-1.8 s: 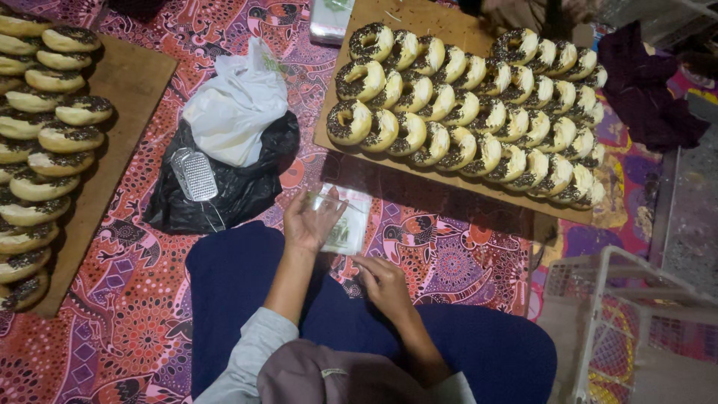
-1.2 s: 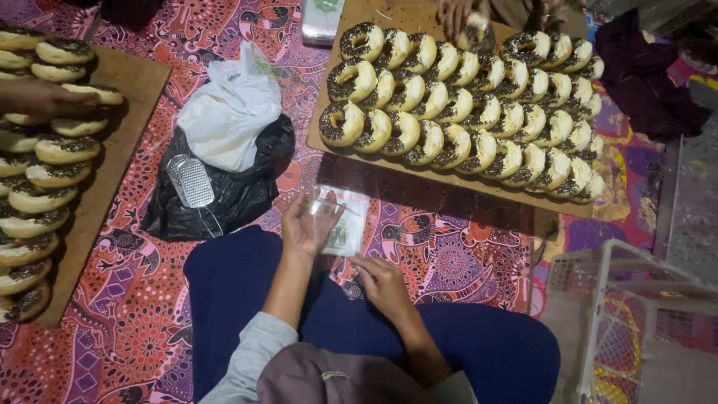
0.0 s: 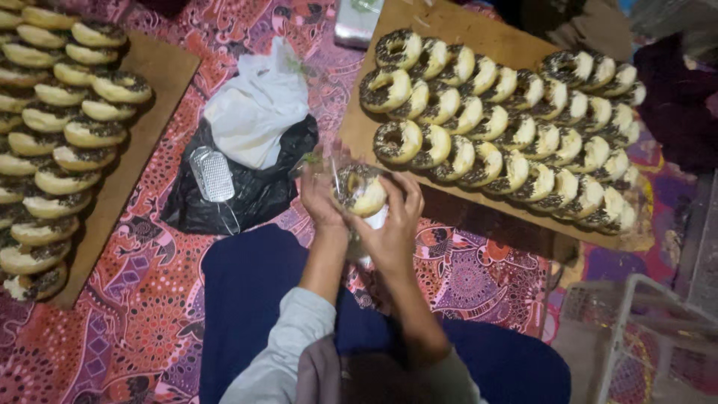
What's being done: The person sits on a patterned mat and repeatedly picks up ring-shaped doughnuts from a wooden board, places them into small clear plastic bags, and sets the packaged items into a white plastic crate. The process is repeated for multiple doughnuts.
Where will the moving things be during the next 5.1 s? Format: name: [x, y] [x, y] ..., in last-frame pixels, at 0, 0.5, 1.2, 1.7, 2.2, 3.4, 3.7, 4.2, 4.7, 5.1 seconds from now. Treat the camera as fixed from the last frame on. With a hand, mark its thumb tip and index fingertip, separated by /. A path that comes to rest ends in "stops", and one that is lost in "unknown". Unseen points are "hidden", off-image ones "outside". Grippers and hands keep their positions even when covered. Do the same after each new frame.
chocolate-sprinkled ring doughnut: [361, 191] [379, 209] [388, 240] [296, 327] [307, 315] [287, 292] [361, 260] [408, 255] stops
clear plastic bag with green logo: [331, 177] [368, 201] [388, 240] [302, 313] [308, 310] [291, 292] [361, 262] [408, 255] stops
clear plastic bag with green logo: hidden hidden hidden [352, 231] [352, 231] [352, 231] [352, 231] [349, 240] [367, 230] [352, 183]
left hand: [305, 167]/[321, 148] [346, 194]/[373, 179] [394, 309]/[394, 298] [285, 281]/[292, 270] [300, 302]/[305, 289] [259, 305]/[259, 316] [346, 273]/[340, 265] [356, 238]/[355, 230] [374, 227]/[378, 212] [339, 165]/[332, 151]
right hand: [349, 217]/[384, 182] [368, 241]/[396, 202] [386, 261]/[413, 221] [301, 319]/[301, 316] [320, 281]/[307, 256] [329, 280]/[341, 291] [376, 253]/[378, 241] [371, 234]/[378, 225] [388, 234]/[386, 209] [378, 192]/[373, 180]

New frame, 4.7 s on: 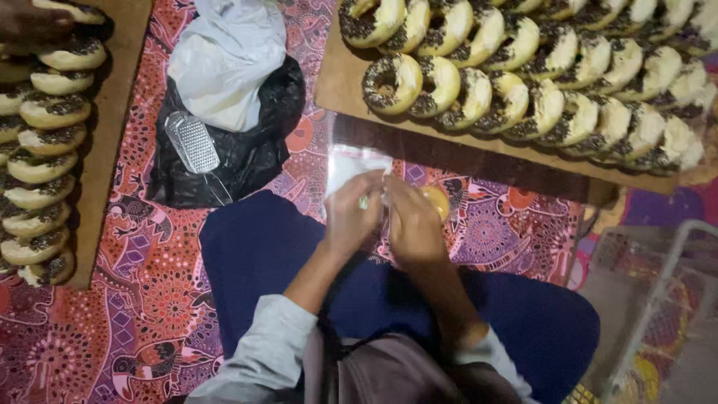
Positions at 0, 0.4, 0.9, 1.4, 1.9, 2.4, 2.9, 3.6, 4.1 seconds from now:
chocolate-sprinkled ring doughnut: [393, 84] [393, 84] [400, 160] [344, 146] [258, 287] [283, 278] [285, 283] [280, 282] [286, 267]
clear plastic bag with green logo: [368, 193] [345, 139] [314, 119] [341, 147] [269, 268] [287, 269] [287, 275] [281, 276] [290, 264]
left hand: [377, 188]/[379, 171] [328, 117]/[318, 99] [274, 113]/[295, 95] [378, 222]/[331, 159] [249, 257]/[257, 249] [266, 268]/[269, 256] [278, 273]/[281, 262] [250, 253]/[271, 245] [264, 282]/[262, 296]
right hand: [391, 198]/[388, 169] [374, 151]/[368, 135] [383, 190]/[419, 127] [338, 175]/[369, 115] [263, 278]/[265, 270] [323, 204]/[309, 179] [301, 248]/[285, 224] [307, 251]/[292, 244] [320, 263]/[326, 264]

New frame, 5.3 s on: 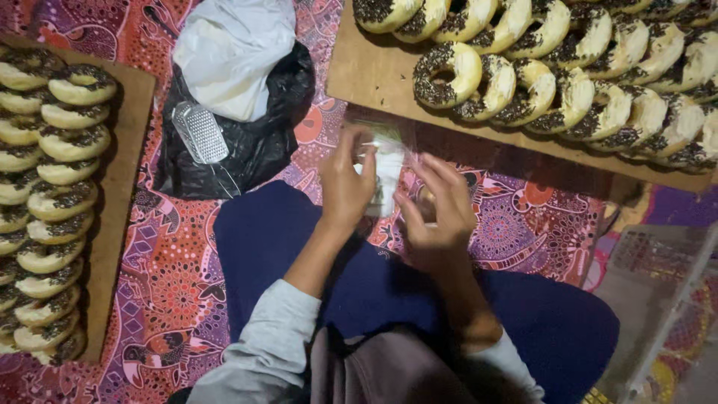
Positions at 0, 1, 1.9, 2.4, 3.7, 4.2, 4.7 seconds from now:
chocolate-sprinkled ring doughnut: [448, 75] [448, 75] [396, 139] [388, 124] hidden [292, 257] [285, 238]
clear plastic bag with green logo: [378, 144] [399, 131] [363, 109] [384, 120] [279, 233] [293, 254] [286, 237]
left hand: [372, 146]/[365, 125] [393, 179]/[366, 141] [314, 97]/[337, 78] [389, 180]/[356, 164] [277, 239]/[276, 230] [237, 233]/[245, 210] [252, 240]/[260, 243]
right hand: [400, 185]/[424, 151] [393, 183]/[391, 138] [394, 182]/[428, 128] [386, 161]/[427, 107] [293, 231]/[274, 209] [324, 262]/[314, 233] [325, 224]/[324, 229]

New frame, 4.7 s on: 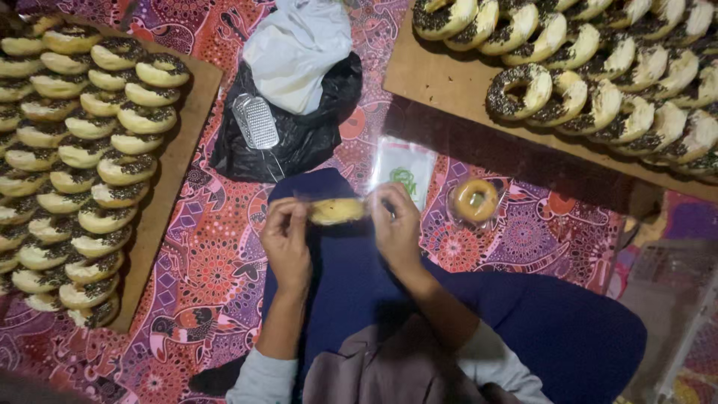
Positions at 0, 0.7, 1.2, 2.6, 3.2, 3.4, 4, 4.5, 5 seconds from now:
chocolate-sprinkled ring doughnut: [472, 206] [472, 206] hidden outside hidden hidden hidden hidden hidden
chocolate-sprinkled ring doughnut: [476, 200] [476, 200] hidden outside hidden hidden hidden hidden hidden
chocolate-sprinkled ring doughnut: [334, 211] [437, 226] [486, 197] outside hidden hidden hidden hidden hidden
clear plastic bag with green logo: [471, 209] [471, 209] hidden outside hidden hidden hidden hidden hidden
clear plastic bag with green logo: [476, 200] [476, 200] hidden outside hidden hidden hidden hidden hidden
clear plastic bag with green logo: [334, 211] [431, 225] [480, 198] outside hidden hidden hidden hidden hidden
clear plastic bag with green logo: [403, 174] [403, 174] [403, 174] [403, 174] [408, 179] [419, 178] [488, 188] [471, 136] [459, 97]
left hand: [303, 209]/[309, 214] [407, 230]/[400, 234] [476, 191]/[466, 193] [554, 285]/[553, 250] [402, 155]/[399, 153] [423, 189]/[434, 176] [468, 182]/[478, 164] [458, 108]/[448, 70] [443, 83]/[438, 71]
right hand: [371, 202]/[369, 207] [444, 213]/[440, 206] [502, 186]/[500, 187] outside outside [511, 227]/[550, 195] [485, 199]/[485, 169] [453, 168]/[464, 132] [527, 120]/[571, 67]

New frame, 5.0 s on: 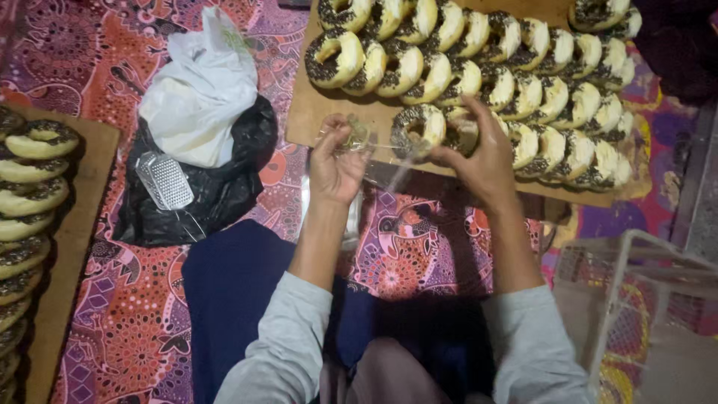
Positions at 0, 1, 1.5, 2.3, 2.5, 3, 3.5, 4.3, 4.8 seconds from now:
chocolate-sprinkled ring doughnut: [418, 131] [373, 168] [299, 228] [260, 277] [249, 290] [264, 274] [259, 283] [400, 229] [400, 229]
clear plastic bag with green logo: [359, 146] [364, 174] [298, 237] [239, 283] [243, 288] [262, 274] [259, 282] [400, 229] [400, 229]
clear plastic bag with green logo: hidden hidden hidden [322, 219] [322, 219] [322, 219] [322, 219] [335, 212] [351, 215]
left hand: [344, 132]/[338, 122] [389, 221]/[351, 190] [319, 272]/[306, 249] [250, 274]/[252, 265] [235, 276]/[241, 265] [214, 254]/[248, 244] [236, 292]/[236, 307] [336, 210]/[336, 205] [326, 194]/[327, 177]
right hand: [424, 160]/[452, 109] [366, 192]/[401, 147] [317, 255]/[317, 208] [263, 266]/[249, 242] [328, 234]/[325, 216] [296, 254]/[284, 239] [294, 270]/[301, 279] [360, 198]/[378, 185] [373, 204]/[379, 212]

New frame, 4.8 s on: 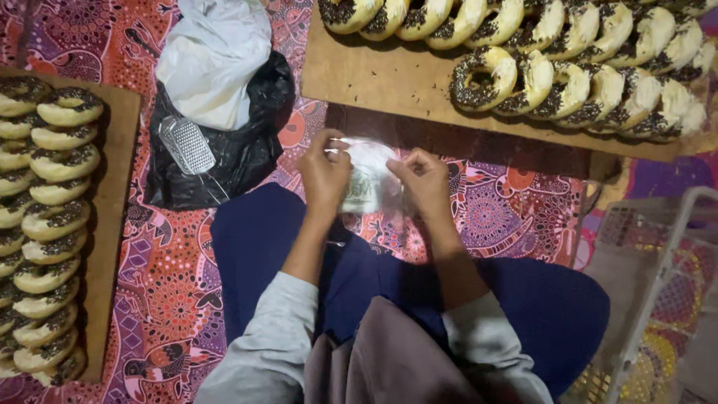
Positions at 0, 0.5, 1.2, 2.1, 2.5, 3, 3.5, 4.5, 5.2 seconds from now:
chocolate-sprinkled ring doughnut: [484, 79] [484, 79] [479, 82] [400, 163] [359, 207] [307, 261] [297, 287] [271, 247] [445, 179]
clear plastic bag with green logo: [366, 174] [401, 157] [367, 123] [391, 154] [357, 202] [315, 261] [287, 290] [265, 253] [441, 180]
left hand: [339, 153]/[339, 135] [412, 198]/[415, 189] [326, 108]/[358, 104] [359, 148]/[379, 113] [361, 207]/[358, 191] [273, 240]/[291, 234] [285, 251]/[287, 239] [239, 263]/[248, 264] [387, 162]/[369, 144]
right hand: [391, 163]/[397, 171] [399, 182]/[400, 141] [467, 120]/[496, 54] [376, 193]/[419, 141] [246, 235]/[252, 200] [322, 261]/[330, 240] [287, 273]/[264, 244] [313, 228]/[315, 233] [466, 164]/[458, 159]

